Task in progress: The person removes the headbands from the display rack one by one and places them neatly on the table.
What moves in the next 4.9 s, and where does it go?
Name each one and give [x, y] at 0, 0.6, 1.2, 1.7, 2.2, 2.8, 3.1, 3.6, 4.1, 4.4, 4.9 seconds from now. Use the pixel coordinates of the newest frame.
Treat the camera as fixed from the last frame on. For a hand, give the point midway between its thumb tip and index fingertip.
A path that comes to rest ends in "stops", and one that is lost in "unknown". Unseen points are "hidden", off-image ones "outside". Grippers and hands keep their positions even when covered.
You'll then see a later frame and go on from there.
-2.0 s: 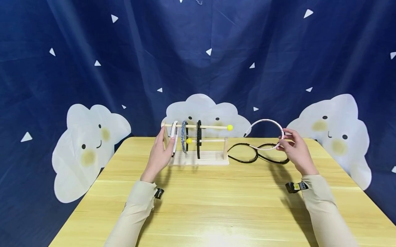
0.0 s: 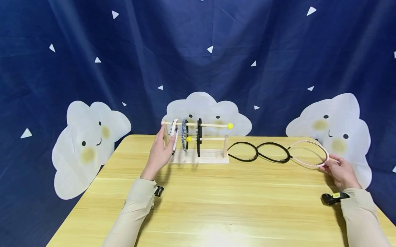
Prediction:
right hand: [324, 159] [323, 160] [323, 162] [328, 164] [328, 162] [318, 145] [312, 139] [298, 133] [277, 130] [267, 131] [246, 126]

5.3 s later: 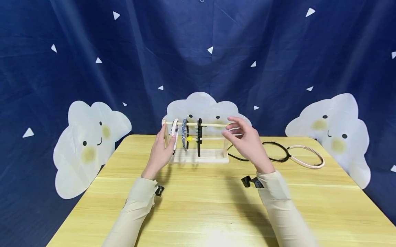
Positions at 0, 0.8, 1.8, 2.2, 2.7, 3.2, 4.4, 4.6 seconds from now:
black toothed headband: [199, 137] [199, 137] [200, 135] [198, 136] [200, 133] [213, 126] [244, 143] [249, 152]
right hand: [224, 126] [200, 129] [197, 134] [199, 133] [205, 129] [212, 123] [239, 156] [244, 166]

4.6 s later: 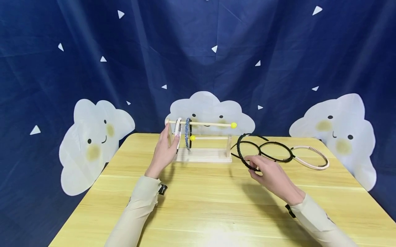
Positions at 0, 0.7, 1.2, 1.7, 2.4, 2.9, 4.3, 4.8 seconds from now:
black toothed headband: [252, 152] [252, 170] [253, 173] [253, 176] stops
right hand: [247, 166] [244, 181] [243, 184] [244, 187] [244, 189] [232, 173] [183, 128] [183, 130]

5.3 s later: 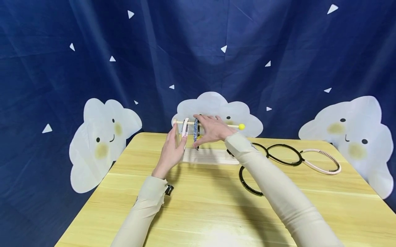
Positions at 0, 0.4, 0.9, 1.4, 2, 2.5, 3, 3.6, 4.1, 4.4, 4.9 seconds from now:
blue patterned headband: [196, 133] [203, 130] [214, 128] [227, 126] [243, 122] [254, 125] [268, 144] [286, 160] [291, 176] stops
right hand: [192, 130] [197, 127] [209, 126] [222, 123] [239, 117] [250, 121] [262, 139] [279, 157] [281, 174] [281, 176] [279, 178]

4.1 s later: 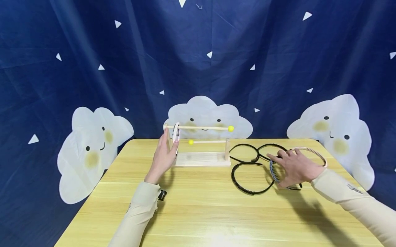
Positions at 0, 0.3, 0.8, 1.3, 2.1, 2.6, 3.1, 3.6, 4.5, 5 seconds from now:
right hand: [271, 172] [271, 174] [269, 176] [268, 177] [265, 173] [253, 154] [223, 147] [192, 134] [173, 129] [172, 130]

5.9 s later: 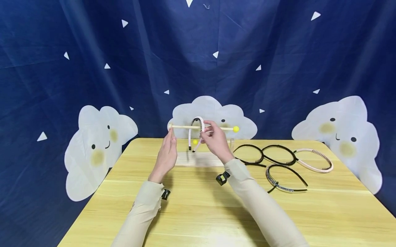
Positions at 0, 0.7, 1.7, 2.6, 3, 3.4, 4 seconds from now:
white headband with black tips: [196, 134] [205, 132] [230, 129] [240, 127] [254, 121] [288, 134] [331, 161]
right hand: [201, 127] [214, 128] [236, 125] [243, 128] [248, 125] [282, 146] [328, 176]

